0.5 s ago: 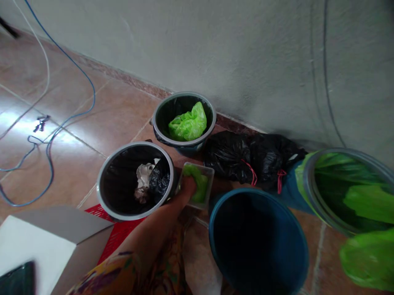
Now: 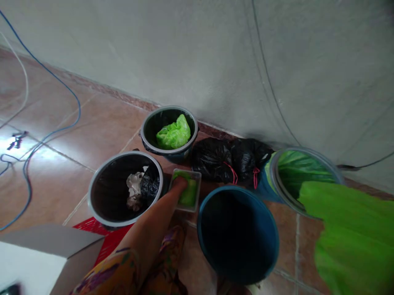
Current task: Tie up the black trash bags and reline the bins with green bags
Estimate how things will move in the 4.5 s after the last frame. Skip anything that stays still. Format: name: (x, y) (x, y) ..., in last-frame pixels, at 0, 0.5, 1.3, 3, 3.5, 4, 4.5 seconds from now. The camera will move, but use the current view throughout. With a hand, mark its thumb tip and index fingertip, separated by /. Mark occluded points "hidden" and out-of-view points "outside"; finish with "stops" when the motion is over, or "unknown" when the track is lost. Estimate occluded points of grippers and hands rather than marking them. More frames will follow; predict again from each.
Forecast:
green plastic bag: hidden hidden (257, 288) (243, 289) (243, 266) (243, 246) (238, 240)

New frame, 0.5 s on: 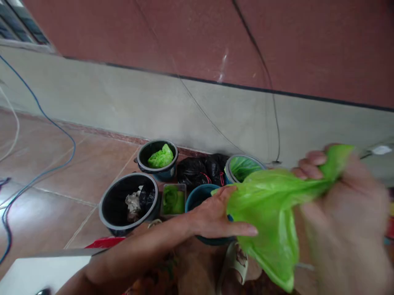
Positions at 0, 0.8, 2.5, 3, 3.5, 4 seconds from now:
green plastic bag: (274, 211) (211, 214) (214, 234) (217, 229) (218, 221) (215, 218)
left hand: (256, 235)/(250, 190) (191, 201)/(196, 205) (203, 231)/(202, 231) unknown
right hand: (336, 153)/(338, 164) (259, 195)/(256, 193) unknown

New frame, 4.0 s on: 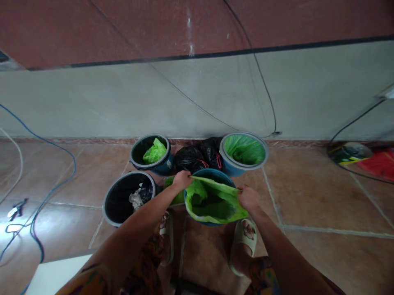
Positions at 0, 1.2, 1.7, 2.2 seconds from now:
blue plastic bin: (211, 194) (211, 197) (208, 200) (210, 205)
right hand: (240, 192)/(236, 191) (227, 174)/(226, 175) unknown

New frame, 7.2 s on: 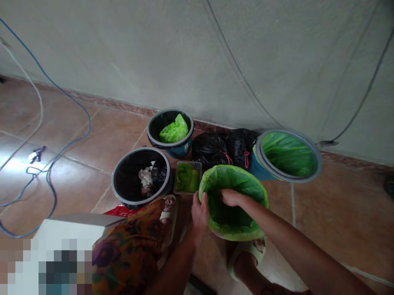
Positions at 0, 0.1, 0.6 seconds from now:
right hand: (217, 194)/(215, 188) (218, 188)/(216, 180) (233, 188)/(233, 180)

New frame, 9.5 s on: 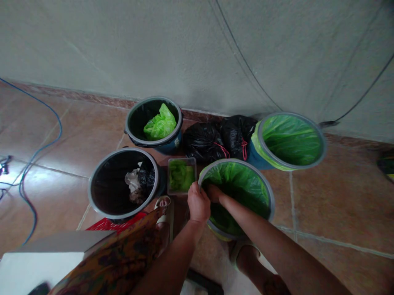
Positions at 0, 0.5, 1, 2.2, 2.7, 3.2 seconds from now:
green plastic bag: (237, 197) (237, 198) (234, 198) (255, 212) (379, 213) (374, 175)
blue plastic bin: (236, 202) (236, 202) (233, 201) (245, 210) (351, 209) (351, 179)
gray bin rim ring: (236, 198) (236, 199) (233, 198) (251, 210) (366, 210) (364, 175)
left hand: (200, 191)/(203, 188) (200, 191)/(203, 188) (200, 191)/(203, 188) (227, 214)/(225, 212) (329, 200)/(329, 197) unknown

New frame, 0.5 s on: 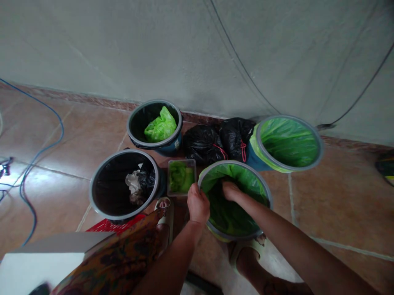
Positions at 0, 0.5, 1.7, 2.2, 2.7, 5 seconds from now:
green plastic bag: (235, 199) (232, 199) (253, 212) (373, 213) (369, 177) (344, 159)
blue plastic bin: (235, 203) (231, 202) (244, 211) (348, 210) (347, 180) (322, 172)
gray bin rim ring: (235, 200) (232, 199) (250, 210) (362, 210) (360, 177) (341, 158)
left hand: (199, 192)/(202, 189) (200, 192)/(202, 189) (225, 214)/(224, 213) (325, 200)/(325, 198) unknown

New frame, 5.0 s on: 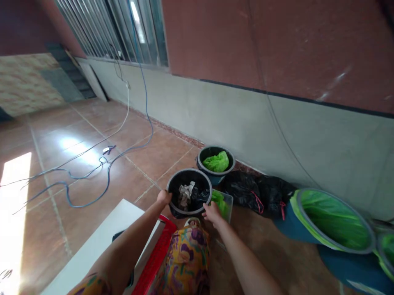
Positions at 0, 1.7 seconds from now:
black-lined bin with paper trash: (189, 193) (246, 228)
left hand: (170, 195)/(168, 196) (225, 221)/(223, 221)
right hand: (204, 203)/(204, 204) (270, 255)/(265, 252)

